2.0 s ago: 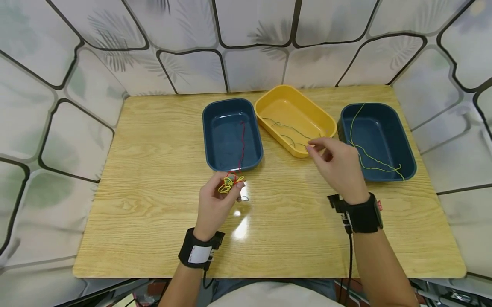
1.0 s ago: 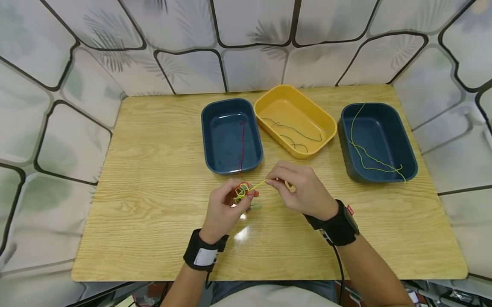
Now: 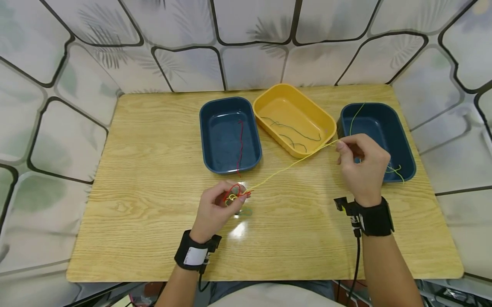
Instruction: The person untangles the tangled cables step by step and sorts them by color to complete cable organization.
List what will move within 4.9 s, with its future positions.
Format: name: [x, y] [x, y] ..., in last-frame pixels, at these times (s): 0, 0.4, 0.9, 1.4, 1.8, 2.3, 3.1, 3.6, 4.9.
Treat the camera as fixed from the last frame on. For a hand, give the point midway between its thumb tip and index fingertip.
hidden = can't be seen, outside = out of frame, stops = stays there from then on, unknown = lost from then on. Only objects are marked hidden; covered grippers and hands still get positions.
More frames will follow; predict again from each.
tangled bundle of colored cables: [234, 195] [218, 193] [223, 192] [224, 191] [225, 187] [239, 185] [246, 195] [246, 197] [222, 194]
yellow cable: [296, 163] [387, 120] [393, 126] [367, 145] [364, 139] [365, 143] stops
red cable: hidden hidden hidden hidden hidden hidden hidden [263, 180] [250, 142]
left hand: [242, 197] [227, 194] [233, 194] [233, 193] [237, 186] [250, 185] [258, 194] [258, 196] [234, 194]
right hand: [340, 142] [407, 132] [423, 146] [414, 157] [377, 139] [263, 180] [255, 188] [276, 167] [262, 149]

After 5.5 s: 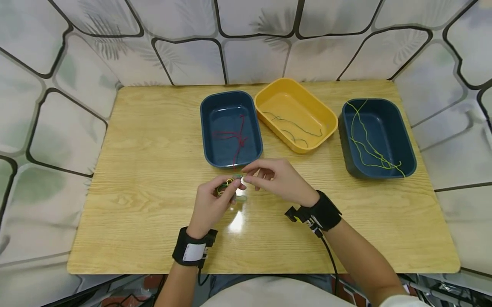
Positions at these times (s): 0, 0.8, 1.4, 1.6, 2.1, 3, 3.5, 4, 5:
tangled bundle of colored cables: [228, 184] [219, 185] [218, 180] [213, 180] [219, 182] [230, 186] [234, 188] hidden hidden
green cable: [239, 177] [272, 151] [284, 153] [284, 153] [285, 155] [258, 178] [271, 169] [321, 118] [297, 124]
left hand: [241, 183] [234, 186] [227, 179] [220, 175] [226, 180] [243, 181] [246, 183] [235, 182] [240, 183]
right hand: [246, 175] [294, 142] [336, 125] [348, 123] [361, 119] [267, 172] [295, 153] [340, 116] [308, 135]

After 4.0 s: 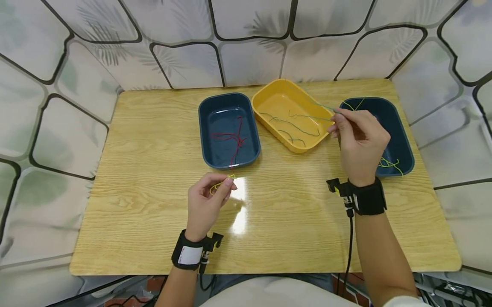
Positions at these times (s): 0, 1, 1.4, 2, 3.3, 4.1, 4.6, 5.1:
green cable: [314, 117] [292, 124] stops
yellow cable: [220, 186] [223, 187] [229, 190] [240, 195] [265, 164] [275, 157] [367, 120] [398, 118]
left hand: [231, 182] [237, 183] [243, 185] [251, 195] [229, 183] [216, 179] [219, 180] [224, 182]
right hand: [333, 115] [304, 134] [253, 184] [254, 194] [283, 164] [316, 147] [386, 138] [410, 146]

